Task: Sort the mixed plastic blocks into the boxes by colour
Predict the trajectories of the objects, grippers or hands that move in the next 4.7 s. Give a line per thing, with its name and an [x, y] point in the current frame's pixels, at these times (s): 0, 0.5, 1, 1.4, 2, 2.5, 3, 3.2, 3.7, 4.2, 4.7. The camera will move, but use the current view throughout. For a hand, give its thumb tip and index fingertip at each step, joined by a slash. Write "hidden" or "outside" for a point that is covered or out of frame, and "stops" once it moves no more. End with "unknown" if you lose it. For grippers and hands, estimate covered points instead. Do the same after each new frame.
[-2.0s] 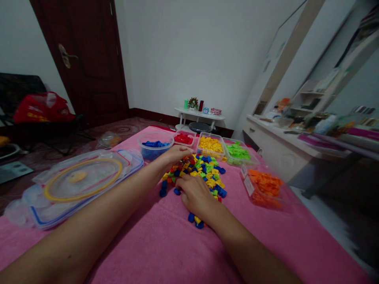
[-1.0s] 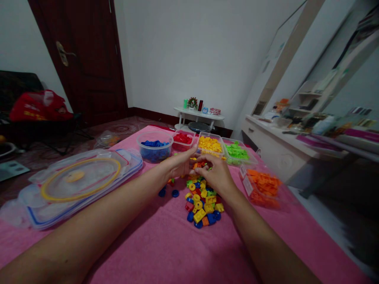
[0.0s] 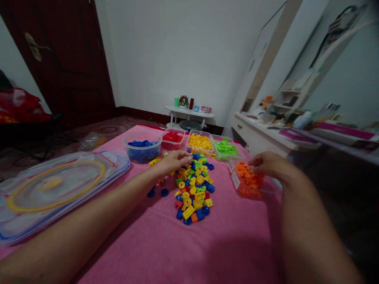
bunch of blue blocks: hidden hidden hidden hidden hidden hidden [193, 163] [185, 165] hidden hidden hidden
left hand: [195, 158]/[194, 160] [194, 161]/[193, 163] [188, 163]/[191, 160] [193, 171]/[199, 162] [194, 173]/[197, 169] [192, 175]/[195, 174] [195, 154]/[198, 161] [196, 154]/[197, 161] [159, 136]/[161, 134] [177, 168]/[180, 167] [183, 160]/[182, 161]

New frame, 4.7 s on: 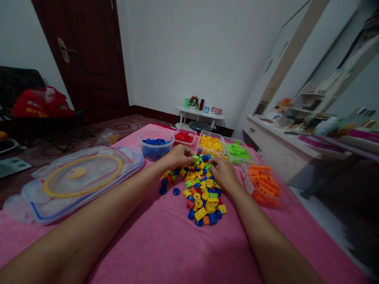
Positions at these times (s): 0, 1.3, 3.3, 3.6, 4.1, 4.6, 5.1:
left hand: [195, 160]/[194, 161] [196, 164]/[196, 167] [200, 170]/[201, 165] stops
right hand: [213, 166]/[209, 162] [218, 174]/[209, 169] [255, 122]/[247, 125] [234, 128]/[230, 130] [217, 160]/[215, 156] [213, 156]/[207, 158] [208, 171]/[201, 163]

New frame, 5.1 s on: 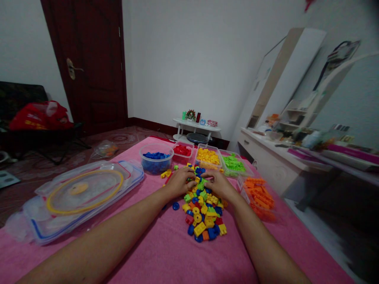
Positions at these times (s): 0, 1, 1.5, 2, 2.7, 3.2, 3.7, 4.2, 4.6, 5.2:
left hand: [196, 183]/[198, 180] [193, 179]/[195, 177] [193, 181]/[197, 178] [192, 180]/[196, 180] [188, 177]/[195, 173] [189, 178]/[195, 176] stops
right hand: [206, 184]/[199, 177] [207, 175]/[206, 170] [218, 165]/[216, 163] unknown

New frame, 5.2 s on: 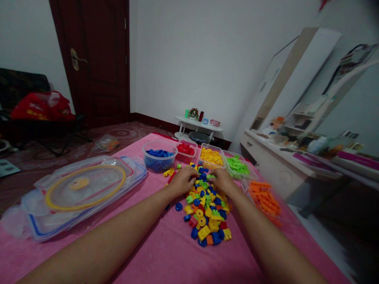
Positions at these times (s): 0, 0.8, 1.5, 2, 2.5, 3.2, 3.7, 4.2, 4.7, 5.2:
bunch of blue blocks: hidden hidden hidden hidden hidden hidden hidden [219, 172] [198, 174] hidden
left hand: [195, 178]/[200, 178] [195, 178]/[200, 179] [195, 179]/[200, 178] [195, 175]/[200, 174] [205, 166]/[206, 167] [186, 156]/[191, 158] [192, 158]/[195, 162] [199, 161]/[201, 166] [201, 160]/[205, 167] [187, 148]/[188, 147]
right hand: [211, 178]/[209, 176] [234, 155]/[234, 153] [208, 181]/[204, 176] [202, 183]/[200, 177] [211, 174]/[208, 170] [232, 155]/[236, 147] [206, 181]/[199, 171] [208, 170]/[208, 167] [202, 170]/[204, 158] [208, 165]/[208, 161]

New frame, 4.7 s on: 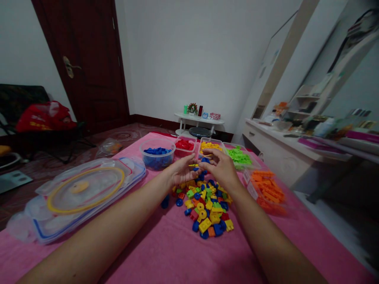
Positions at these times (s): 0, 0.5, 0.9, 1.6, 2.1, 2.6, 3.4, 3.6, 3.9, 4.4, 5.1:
bunch of red blocks: hidden hidden hidden hidden [196, 168] [190, 142] hidden hidden hidden hidden hidden
pile of mixed plastic blocks: [204, 198] [204, 198] [204, 198] [204, 198] [204, 198] [204, 198] [204, 198] [205, 198] [207, 198] [198, 185] [196, 188]
left hand: [198, 154]/[203, 160] [182, 143]/[183, 142] [181, 151]/[185, 147] [193, 170]/[197, 170] [198, 157]/[203, 164] [195, 138]/[195, 140] [207, 163]/[201, 160] [208, 166]/[204, 163] [211, 174]/[204, 176] [229, 229]/[230, 219] [184, 169]/[186, 169]
right hand: [199, 164]/[200, 152] [205, 158]/[205, 154] [206, 171]/[200, 162] [214, 173]/[211, 167] [205, 159]/[204, 152] [224, 152]/[222, 149] [218, 159]/[214, 157] [216, 160]/[213, 158] [217, 158]/[214, 157] [221, 154]/[219, 153] [211, 168]/[208, 168]

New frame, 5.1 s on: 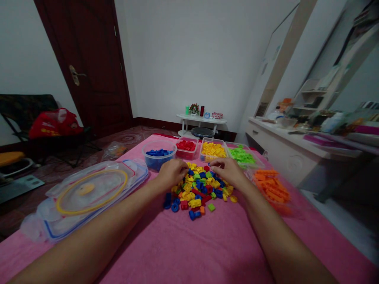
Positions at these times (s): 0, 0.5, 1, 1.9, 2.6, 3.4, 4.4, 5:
bunch of yellow blocks: hidden hidden hidden [198, 164] [200, 167] [212, 153] hidden hidden
left hand: [186, 170]/[187, 170] [185, 181]/[188, 178] [181, 174]/[185, 173] [201, 172]/[205, 171] [202, 177]/[201, 160] [199, 181]/[199, 172] unknown
right hand: [212, 168]/[209, 168] [214, 183]/[212, 177] [199, 204]/[192, 201] [197, 167]/[195, 163] [201, 168]/[198, 159] [208, 145]/[210, 145] [230, 185]/[219, 178] [210, 173]/[211, 173]

